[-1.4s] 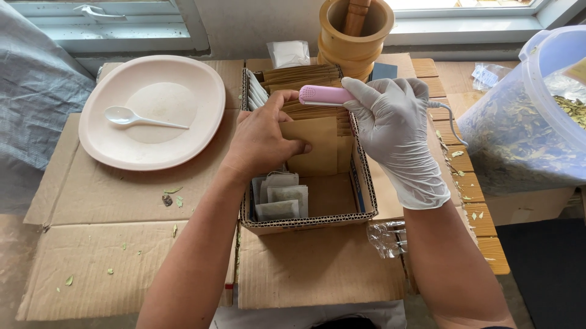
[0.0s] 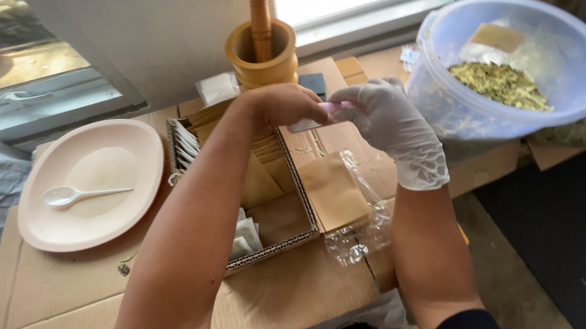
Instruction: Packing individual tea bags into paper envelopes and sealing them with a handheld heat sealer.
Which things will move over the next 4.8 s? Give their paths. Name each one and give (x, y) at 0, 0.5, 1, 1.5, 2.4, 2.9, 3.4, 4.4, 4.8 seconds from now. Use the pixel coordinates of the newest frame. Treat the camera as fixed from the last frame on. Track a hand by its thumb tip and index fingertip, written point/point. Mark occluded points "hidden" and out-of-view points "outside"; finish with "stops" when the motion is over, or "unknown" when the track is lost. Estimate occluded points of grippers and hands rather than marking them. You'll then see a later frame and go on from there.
pink handheld heat sealer: (330, 111) (335, 124) (325, 145) (317, 148) (304, 150) stops
brown paper envelope: (259, 177) (259, 177) (259, 177) (259, 177) (209, 161) (222, 179) (230, 187) (244, 189) (250, 189)
left hand: (340, 121)/(331, 112) (316, 133)/(313, 125) (308, 134)/(310, 130) (295, 123)/(303, 111) (195, 158)/(182, 149) (223, 174)/(208, 158) (230, 177)/(215, 167) (235, 183)/(226, 181) (238, 187)/(232, 186)
right hand: (329, 116)/(326, 99) (331, 133)/(323, 126) (332, 136)/(322, 134) (303, 115)/(298, 108) (251, 148)/(245, 116) (247, 164)/(234, 139) (252, 164)/(239, 148) (268, 174)/(253, 167) (272, 178)/(262, 173)

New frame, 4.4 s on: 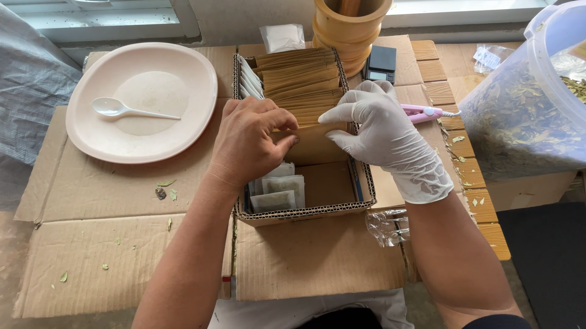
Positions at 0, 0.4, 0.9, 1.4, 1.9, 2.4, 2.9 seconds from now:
brown paper envelope: (313, 143) (315, 147) (315, 147) (314, 145) (313, 144) (306, 147) (298, 150)
left hand: (300, 137)/(294, 132) (300, 142)/(296, 139) (303, 145)/(295, 144) (298, 138)/(296, 140) (303, 142)/(298, 127) (297, 145)/(297, 132) (288, 149)/(287, 133)
right hand: (332, 137)/(322, 125) (333, 143)/(326, 135) (335, 147)/(330, 139) (333, 136)/(331, 131) (332, 131)/(329, 124) (319, 137)/(314, 134) (311, 145)/(306, 135)

